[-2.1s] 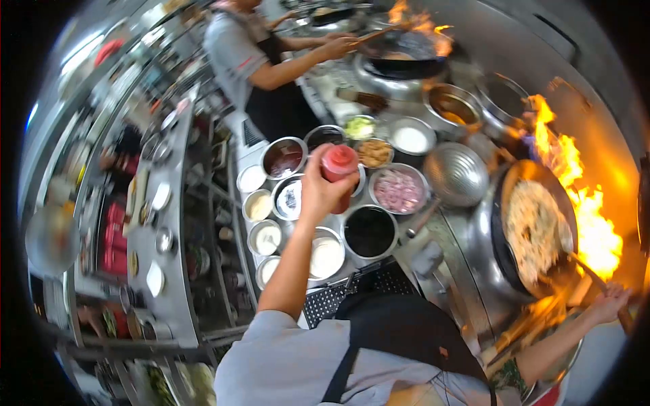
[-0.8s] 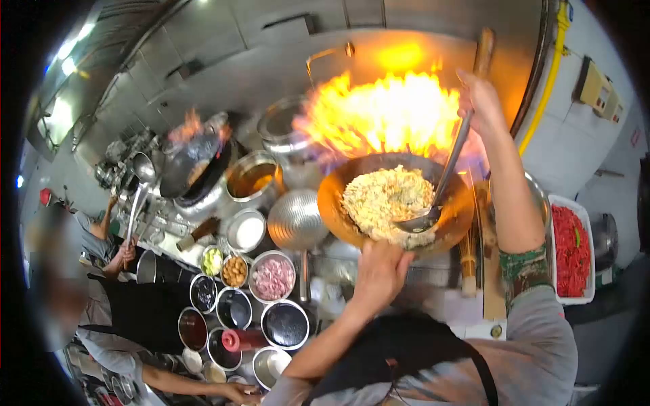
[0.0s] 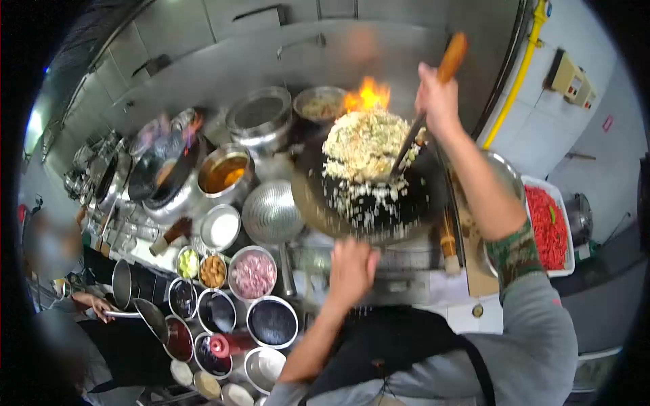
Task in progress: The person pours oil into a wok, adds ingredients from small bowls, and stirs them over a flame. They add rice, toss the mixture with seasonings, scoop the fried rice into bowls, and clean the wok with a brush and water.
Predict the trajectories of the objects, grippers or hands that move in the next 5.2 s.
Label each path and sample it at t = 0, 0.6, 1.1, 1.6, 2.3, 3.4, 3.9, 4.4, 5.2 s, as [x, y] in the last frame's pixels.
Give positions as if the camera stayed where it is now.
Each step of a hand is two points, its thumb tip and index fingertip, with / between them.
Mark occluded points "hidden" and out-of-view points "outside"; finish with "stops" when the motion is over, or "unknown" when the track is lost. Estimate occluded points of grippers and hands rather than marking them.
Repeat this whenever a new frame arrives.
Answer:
black wok: [370, 185] [374, 162] [374, 162] [392, 180] [376, 188] [377, 174] [371, 184] [374, 161] [376, 190]
metal ladle with wooden handle: [418, 122] [390, 118] [412, 111] [419, 124] [412, 112] [416, 124] [410, 119] [408, 110] [430, 113]
left hand: [374, 255]/[368, 252] [377, 318]/[370, 311] [390, 317]/[387, 312] [407, 232]/[396, 231] [386, 258]/[377, 255] [387, 247]/[378, 245] [381, 257]/[370, 253] [382, 222]/[371, 219] [389, 264]/[380, 264]
right hand: [420, 64]/[425, 81] [388, 73]/[392, 86] [389, 62]/[401, 75] [411, 61]/[416, 76] [396, 64]/[405, 81] [412, 72]/[417, 86] [401, 72]/[406, 87] [405, 71]/[412, 87] [431, 64]/[436, 79]

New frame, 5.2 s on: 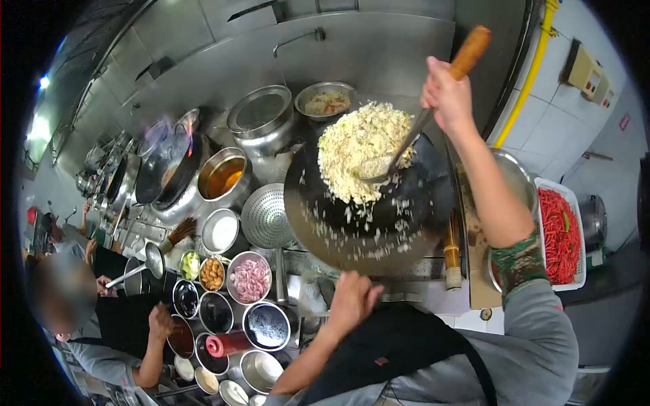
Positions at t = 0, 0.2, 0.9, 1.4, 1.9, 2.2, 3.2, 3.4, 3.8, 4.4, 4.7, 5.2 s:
black wok: [369, 199] [368, 176] [369, 170] [370, 170] [371, 175] [370, 178] [370, 171] stops
metal ladle with wooden handle: [424, 116] [408, 124] [410, 126] [421, 108] [413, 126] [422, 126] [398, 121] [405, 122] [393, 140] [419, 124] [421, 134] [437, 139]
left hand: [378, 279]/[369, 279] [378, 249]/[367, 249] [375, 231]/[366, 227] [375, 228]/[367, 223] [383, 249]/[376, 244] [377, 256]/[366, 253] [372, 323]/[371, 322] [377, 299]/[374, 298] [371, 316]/[368, 315] [335, 238]/[333, 229] [334, 172]/[333, 171] [336, 168]/[332, 169]
right hand: [423, 58]/[430, 75] [402, 64]/[410, 80] [409, 81]/[415, 97] [406, 56]/[415, 73] [410, 64]/[417, 79] [423, 65]/[430, 81] [399, 80]/[407, 97] [389, 59]/[406, 78] [394, 92]/[402, 113] [408, 73]/[418, 92] [416, 92]/[425, 113] [433, 110]/[439, 132]

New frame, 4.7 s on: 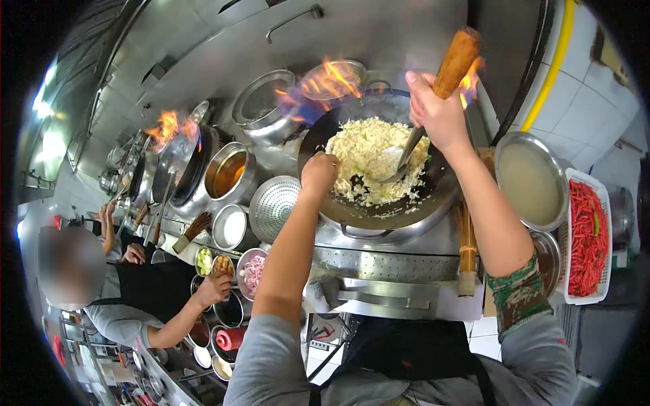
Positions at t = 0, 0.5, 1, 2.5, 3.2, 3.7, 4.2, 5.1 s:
black wok: [378, 161] [378, 161] [378, 161] [369, 181] [355, 192] hidden hidden [372, 171]
metal ladle with wooden handle: [419, 130] [443, 134] [428, 148] [465, 95] hidden hidden hidden [416, 103]
left hand: [334, 166]/[334, 164] [339, 160]/[336, 160] outside/[349, 397] [376, 276]/[366, 275] [385, 363]/[395, 358] [376, 394]/[379, 387] [378, 397]/[381, 396] [385, 255]/[374, 248]
right hand: [409, 74]/[424, 100] [436, 95]/[446, 123] [430, 106]/[437, 132] [422, 32]/[425, 57] [399, 57]/[409, 74] [399, 110]/[403, 124] [419, 131]/[418, 143] [407, 32]/[417, 50]

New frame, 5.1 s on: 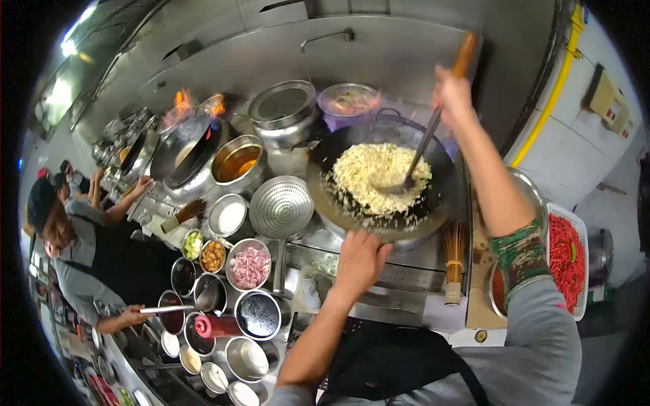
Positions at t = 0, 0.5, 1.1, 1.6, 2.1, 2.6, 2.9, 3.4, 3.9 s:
black wok: [381, 180] [376, 194] [380, 172] [383, 181] [376, 193] [376, 177] [380, 170] [382, 176] [380, 178]
metal ladle with wooden handle: [434, 124] [440, 139] [436, 135] [433, 123] [431, 142] [446, 123] [427, 124] [427, 132] [410, 136]
left hand: [390, 247]/[381, 240] [374, 279]/[366, 276] [375, 238]/[368, 235] [379, 249]/[371, 247] [377, 269]/[368, 266] [375, 245]/[367, 241] [380, 235]/[372, 232] [389, 245]/[381, 243] [377, 259]/[370, 256]
right hand: [437, 69]/[442, 84] [451, 69]/[454, 84] [453, 80]/[454, 97] [436, 68]/[438, 81] [438, 80]/[439, 98] [456, 59]/[460, 77] [435, 78]/[437, 93] [427, 67]/[431, 83] [410, 77]/[417, 95]

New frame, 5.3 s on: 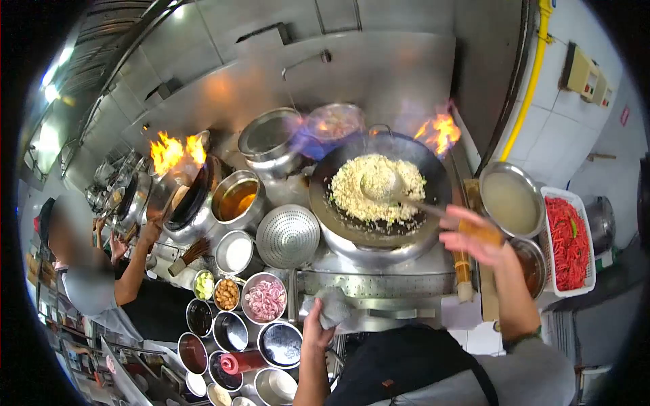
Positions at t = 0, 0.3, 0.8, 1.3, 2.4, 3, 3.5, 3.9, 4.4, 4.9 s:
black wok: [381, 189] [381, 189] [384, 190] [391, 196] [384, 192] [388, 204] [383, 211] [383, 192] [385, 213] [386, 214]
metal ladle with wooden handle: [425, 207] [427, 224] [443, 224] [440, 217] [437, 207] [443, 221] [446, 210] [434, 211] [457, 223] [462, 230]
grey cloth: [329, 306] [360, 266] [375, 262] [386, 278] [377, 258] [379, 292] [385, 297] [378, 258] [377, 291] [372, 282]
left hand: [324, 299]/[329, 293] [342, 244]/[366, 249] [369, 239]/[375, 236] [387, 281]/[389, 275] [378, 244]/[378, 242] [386, 287]/[385, 279] [388, 281]/[385, 273] [376, 246]/[378, 245] [381, 267]/[383, 262] [373, 270]/[377, 265]
right hand: [462, 221]/[448, 211] [443, 245]/[439, 248] [480, 266]/[474, 235] [485, 246]/[475, 227] [459, 233]/[455, 229] [491, 247]/[481, 227] [486, 249]/[482, 229] [453, 231]/[450, 222] [503, 235]/[492, 217] [510, 252]/[501, 234]

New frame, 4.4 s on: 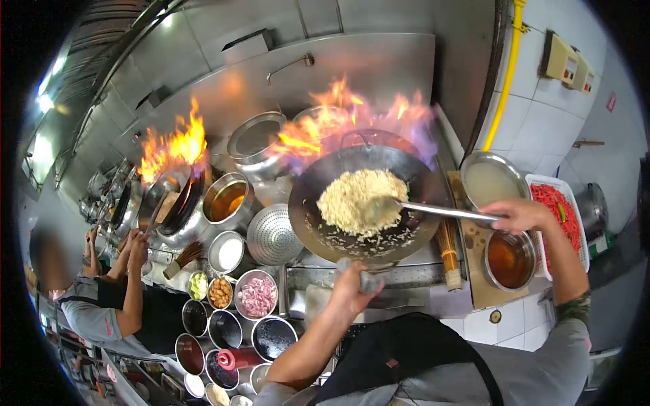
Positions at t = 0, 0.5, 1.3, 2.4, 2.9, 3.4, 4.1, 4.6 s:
black wok: [366, 203] [367, 204] [381, 208] [379, 264] [387, 257] [292, 389] hidden hidden
metal ladle with wooden handle: [437, 210] [442, 216] [439, 239] [435, 303] [455, 284] [352, 358] hidden outside
grey cloth: [361, 277] [355, 268] [365, 289] [366, 334] [380, 324] outside outside outside
left hand: [365, 256]/[367, 250] [357, 259]/[361, 254] [381, 290]/[362, 276] [368, 326]/[370, 320] [378, 314]/[375, 310] outside outside outside
right hand: [484, 219]/[471, 202] [493, 235]/[482, 219] [459, 263]/[455, 264] [457, 313]/[446, 320] [479, 297]/[468, 302] [436, 346]/[415, 350] unknown

